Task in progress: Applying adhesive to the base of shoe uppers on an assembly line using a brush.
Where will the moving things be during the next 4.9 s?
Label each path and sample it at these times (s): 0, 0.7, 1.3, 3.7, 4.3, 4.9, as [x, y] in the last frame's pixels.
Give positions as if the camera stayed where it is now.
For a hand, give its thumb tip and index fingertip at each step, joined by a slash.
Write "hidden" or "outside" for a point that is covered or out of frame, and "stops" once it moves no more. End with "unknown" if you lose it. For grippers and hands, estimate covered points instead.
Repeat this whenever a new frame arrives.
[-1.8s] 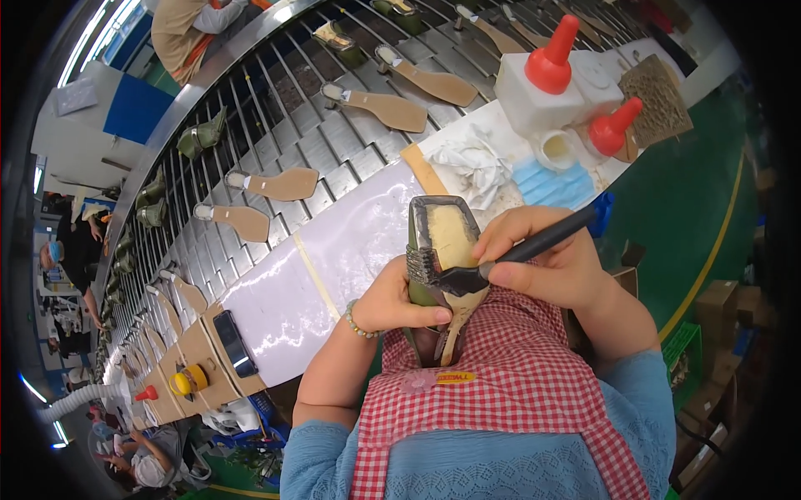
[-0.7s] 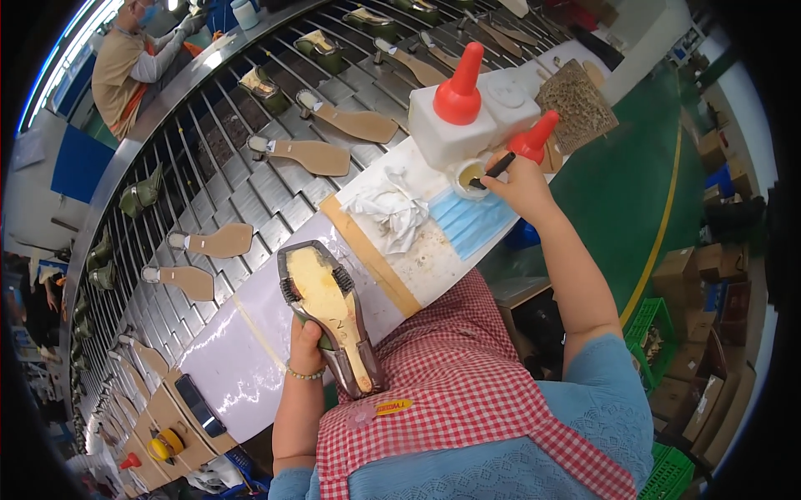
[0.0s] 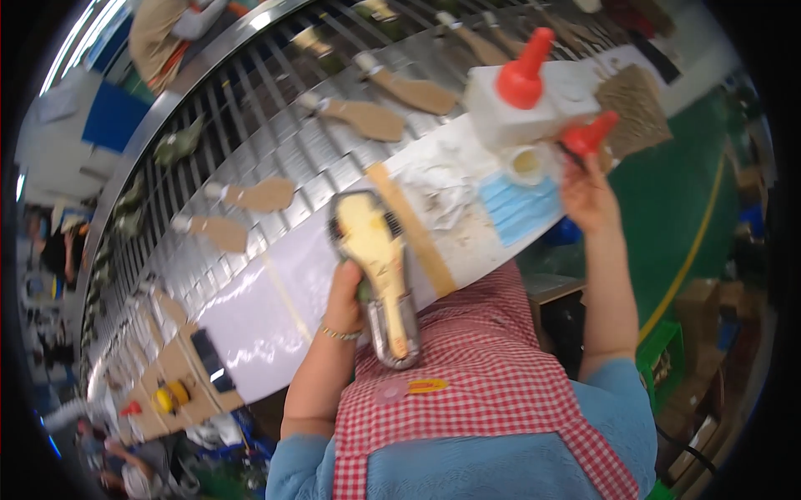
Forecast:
black glue brush: [572, 155] [476, 313] [473, 320] [431, 259] [408, 196] [413, 177]
metallic shoe upper on green last: [376, 275] [397, 285] [396, 289] [206, 213] [243, 85] [269, 81]
metallic shoe upper on green last: [179, 144] [179, 144] [179, 144] [179, 144] [179, 144] [151, 170]
left hand: [339, 261]/[376, 244] [384, 275]/[399, 250] [384, 280]/[401, 256] [208, 215]/[212, 195] [237, 95]/[235, 88] [186, 154]/[185, 156]
right hand: [590, 158]/[577, 157] [455, 329]/[457, 312] [452, 345]/[453, 329] [415, 274]/[416, 257] [395, 211]/[400, 196] [405, 183]/[413, 170]

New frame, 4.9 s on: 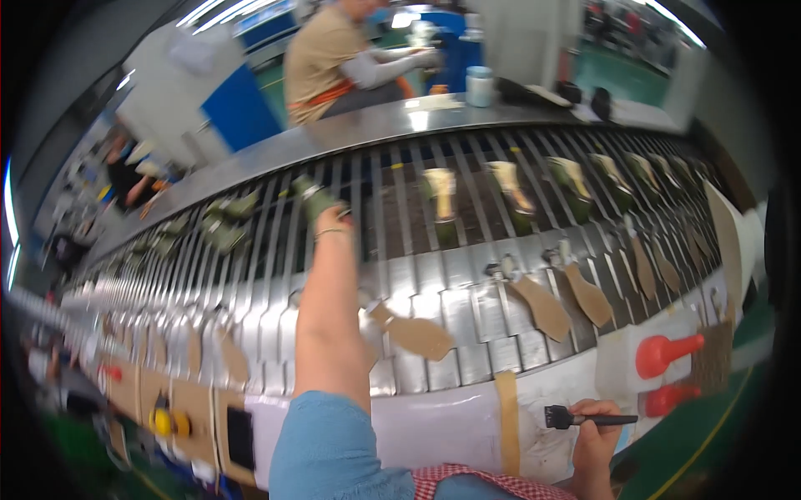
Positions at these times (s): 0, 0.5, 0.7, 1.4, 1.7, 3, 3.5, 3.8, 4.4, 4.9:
black glue brush: [588, 419] [593, 437] [613, 452] [637, 419] [637, 419] outside outside outside outside outside
metallic shoe upper on green last: [319, 204] [417, 408] [437, 454] [441, 475] [482, 481] outside outside outside outside outside
left hand: [354, 207]/[351, 207] [406, 317]/[405, 314] [462, 384]/[460, 363] [423, 442]/[419, 412] [441, 450]/[440, 411] [490, 483]/[487, 457] [479, 474]/[486, 453] [480, 475]/[484, 451] outside/[492, 478] outside/[491, 492]
right hand: [583, 422]/[590, 410] [589, 444]/[589, 429] [606, 453]/[609, 446] [630, 426]/[639, 415] [630, 427]/[638, 417] outside outside outside outside outside

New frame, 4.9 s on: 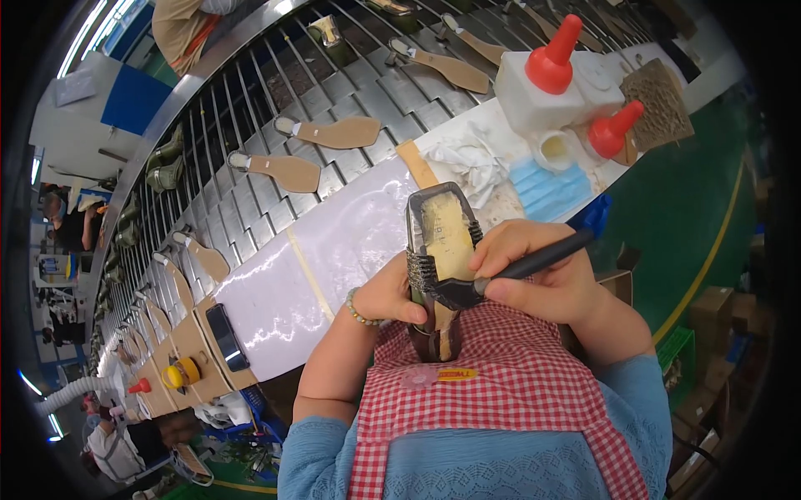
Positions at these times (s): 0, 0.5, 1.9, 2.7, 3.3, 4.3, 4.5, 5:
black glue brush: [513, 271] [555, 228] [600, 170] [487, 330] [478, 345] [439, 271] [439, 274] [435, 281]
metallic shoe upper on green last: [442, 269] [439, 265] [420, 256] [432, 275] [431, 281] [360, 312] [360, 314] [360, 319]
left hand: [423, 320]/[460, 253] [417, 315]/[450, 253] [370, 234]/[432, 232] [390, 254]/[445, 248] [391, 262]/[443, 259] [397, 333]/[361, 285] [396, 338]/[358, 291] [397, 342]/[341, 294]
right hand: [494, 293]/[494, 271] [550, 244]/[546, 221] [625, 177]/[607, 166] [466, 341]/[468, 325] [460, 361]/[459, 346] [425, 279]/[428, 266] [420, 281]/[425, 268] [413, 294]/[418, 282]

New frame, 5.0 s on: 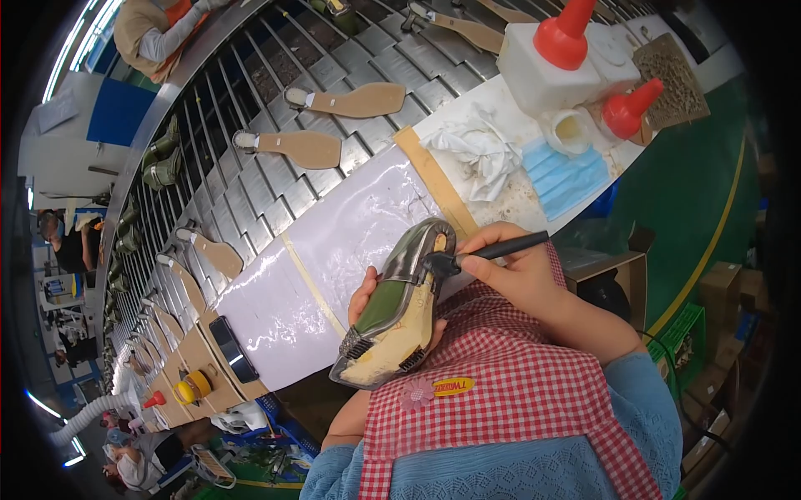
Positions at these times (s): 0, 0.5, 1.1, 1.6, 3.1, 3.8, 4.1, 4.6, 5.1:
black glue brush: [488, 251] [496, 230] [510, 163] [494, 150] [524, 246] [485, 153] [491, 153] [541, 195] [604, 163]
metallic shoe upper on green last: [396, 304] [350, 281] [236, 55] [281, 55] stops
metallic shoe upper on green last: [163, 171] [163, 171] [163, 171] [163, 171] [163, 171] [218, 140] [197, 154] [340, 252] [330, 267]
left hand: [440, 325]/[376, 278] [374, 301]/[326, 252] [236, 56]/[230, 48] [243, 64]/[238, 69] [233, 329]/[206, 336] [228, 162]/[212, 154] [151, 180]/[156, 167] [277, 210]/[296, 216] [312, 262]/[319, 239]
right hand: [466, 267]/[469, 254] [479, 249]/[481, 230] [498, 175]/[503, 159] [482, 158]/[488, 146] [519, 253]/[523, 229] [483, 153]/[481, 140] [484, 152]/[483, 141] [536, 200]/[534, 181] [591, 168]/[598, 158]

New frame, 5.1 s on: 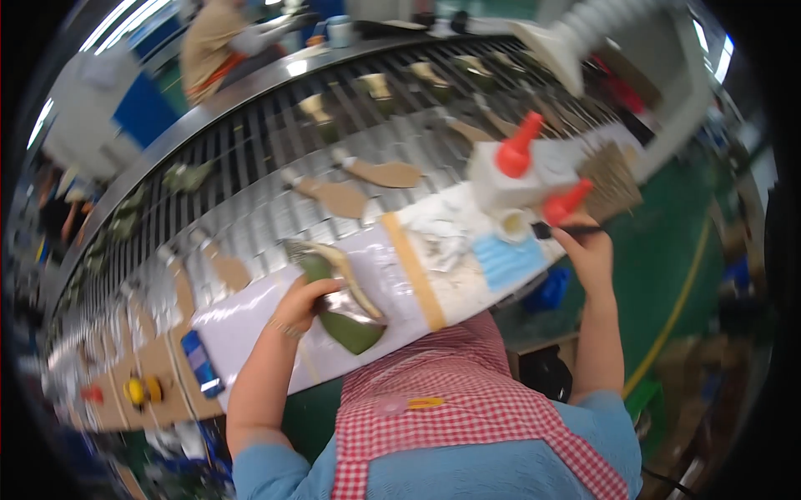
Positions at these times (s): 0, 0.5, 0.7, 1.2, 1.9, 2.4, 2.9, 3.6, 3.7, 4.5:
black glue brush: [566, 230] [538, 225] [540, 224] [548, 234] [469, 318] [461, 337] [481, 300] [457, 324] [458, 321] [492, 299]
metallic shoe upper on green last: [338, 296] [347, 272] [348, 273] [385, 303] [411, 316] [408, 314] [359, 296] [396, 323] [397, 324] [391, 328]
left hand: [332, 283]/[337, 269] [337, 277]/[331, 251] [365, 287]/[346, 261] [406, 321]/[364, 270] [427, 333]/[383, 293] [424, 332]/[386, 299] [384, 328]/[367, 287] [399, 370]/[412, 329] stops
right hand: [556, 234]/[562, 227] [533, 234]/[538, 224] [535, 233]/[539, 224] [554, 229]/[548, 231] [458, 330]/[457, 313] [441, 350]/[446, 333] [475, 310]/[474, 292] [440, 340]/[442, 323] [442, 341]/[442, 324] [475, 313]/[478, 295]

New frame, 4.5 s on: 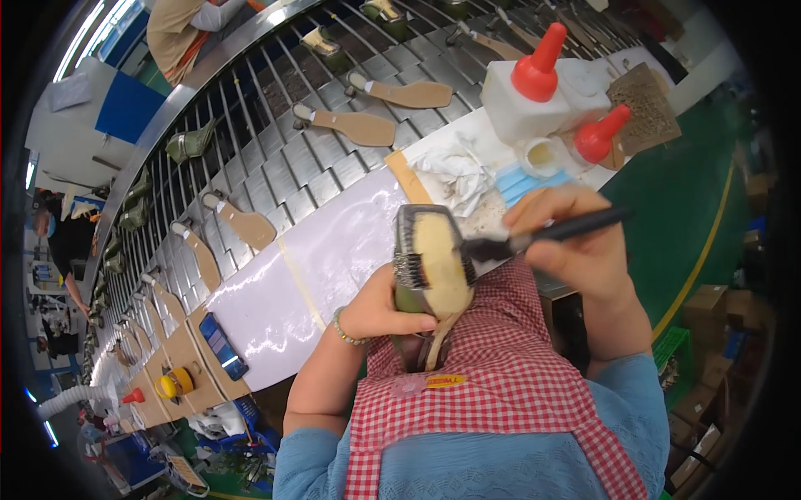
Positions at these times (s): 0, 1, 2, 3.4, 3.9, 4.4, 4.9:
black glue brush: [546, 234] [568, 167] [489, 319] [461, 271] [433, 284] [429, 291] [439, 264]
metallic shoe upper on green last: [432, 281] [372, 279] [407, 290] [362, 329] [360, 330] [359, 333] [302, 287]
left hand: [434, 323]/[445, 274] [354, 292]/[369, 250] [392, 275]/[407, 254] [399, 339]/[344, 302] [397, 347]/[342, 308] [396, 347]/[342, 309] [294, 305]/[290, 275]
right hand: [527, 252]/[529, 229] [576, 157]/[569, 164] [466, 329]/[469, 312] [444, 279]/[444, 263] [413, 288]/[414, 278] [408, 297]/[410, 288] [427, 274]/[427, 257]

